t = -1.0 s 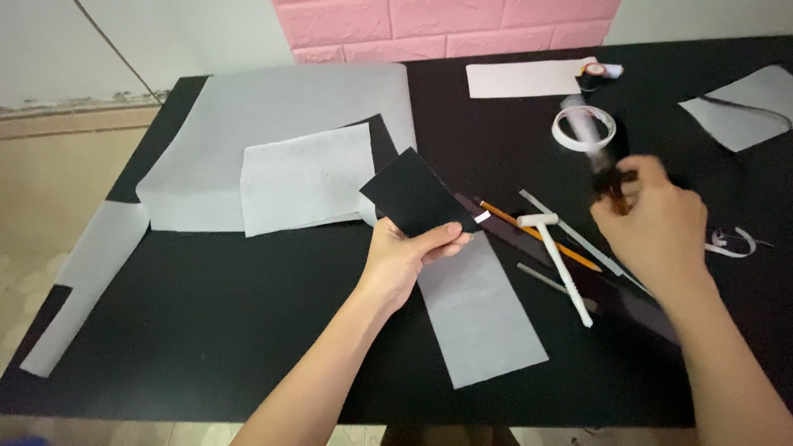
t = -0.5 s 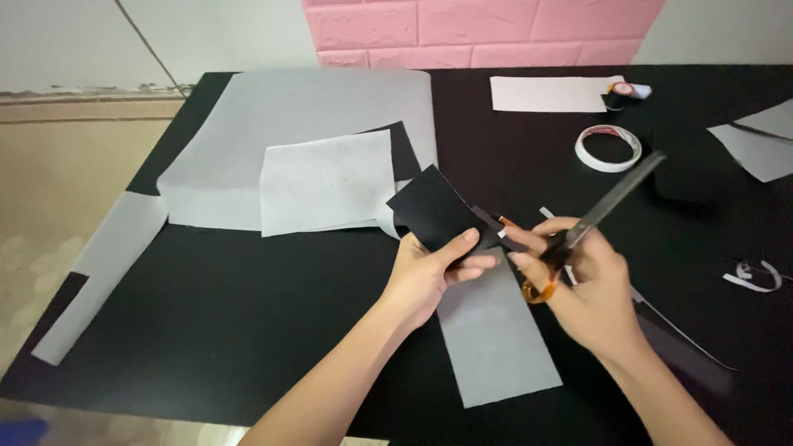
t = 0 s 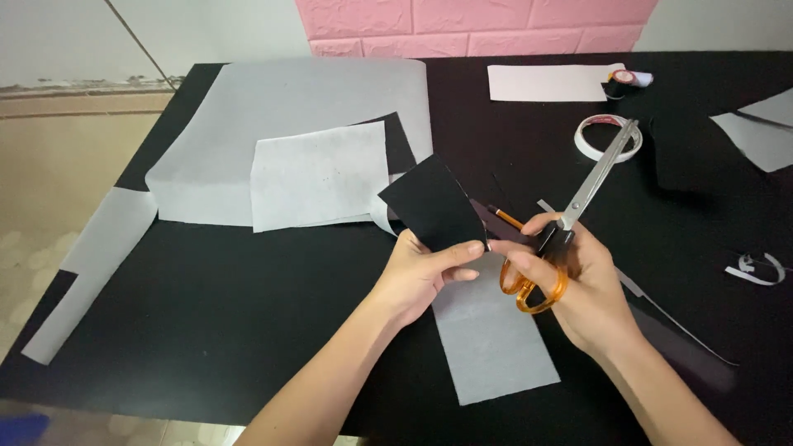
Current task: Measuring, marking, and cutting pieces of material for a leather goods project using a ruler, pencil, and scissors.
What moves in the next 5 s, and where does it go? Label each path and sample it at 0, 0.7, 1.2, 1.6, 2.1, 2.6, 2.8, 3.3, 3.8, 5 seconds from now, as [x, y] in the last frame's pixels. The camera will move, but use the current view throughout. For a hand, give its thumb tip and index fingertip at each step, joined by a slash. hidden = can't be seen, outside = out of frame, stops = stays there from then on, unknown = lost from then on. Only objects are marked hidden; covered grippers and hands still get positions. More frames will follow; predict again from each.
orange-handled scissors: [564, 227] [511, 292] [500, 295] [497, 298] [497, 302] [496, 295] [496, 293] [496, 290] [497, 290] [572, 227]
small black leather piece with gray backing: [435, 208] [383, 192] [367, 190] [368, 192] [373, 196] [384, 194] [384, 193] [384, 191] [384, 191] [468, 251]
left hand: [479, 249]/[475, 245] [434, 220]/[414, 234] [417, 211]/[408, 219] [415, 212]/[409, 204] [415, 224]/[409, 213] [433, 225]/[427, 216] [436, 224]/[436, 216] [436, 223]/[429, 230] [438, 218]/[421, 216] [494, 247]/[499, 232]
right hand: [515, 256]/[519, 230] [521, 326]/[485, 313] [503, 329]/[481, 319] [501, 333]/[476, 321] [499, 339]/[476, 325] [486, 329]/[470, 308] [485, 325]/[469, 307] [484, 324]/[469, 304] [482, 327]/[474, 300] [509, 253]/[530, 237]

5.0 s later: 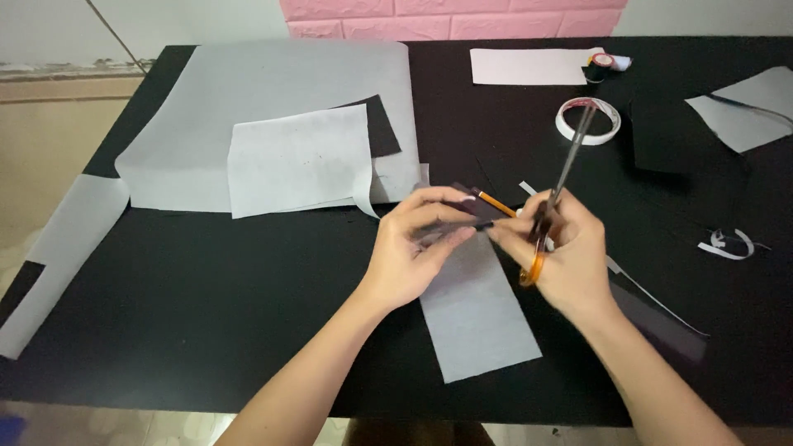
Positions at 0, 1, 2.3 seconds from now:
orange-handled scissors: [551, 204] [625, 242] [623, 239]
small black leather piece with gray backing: [449, 230] [475, 308] [475, 308]
left hand: [475, 227]/[480, 212] [432, 225]/[448, 211] [478, 246]/[493, 226]
right hand: [490, 234]/[511, 217] [607, 260]/[626, 236] [501, 225]/[495, 223]

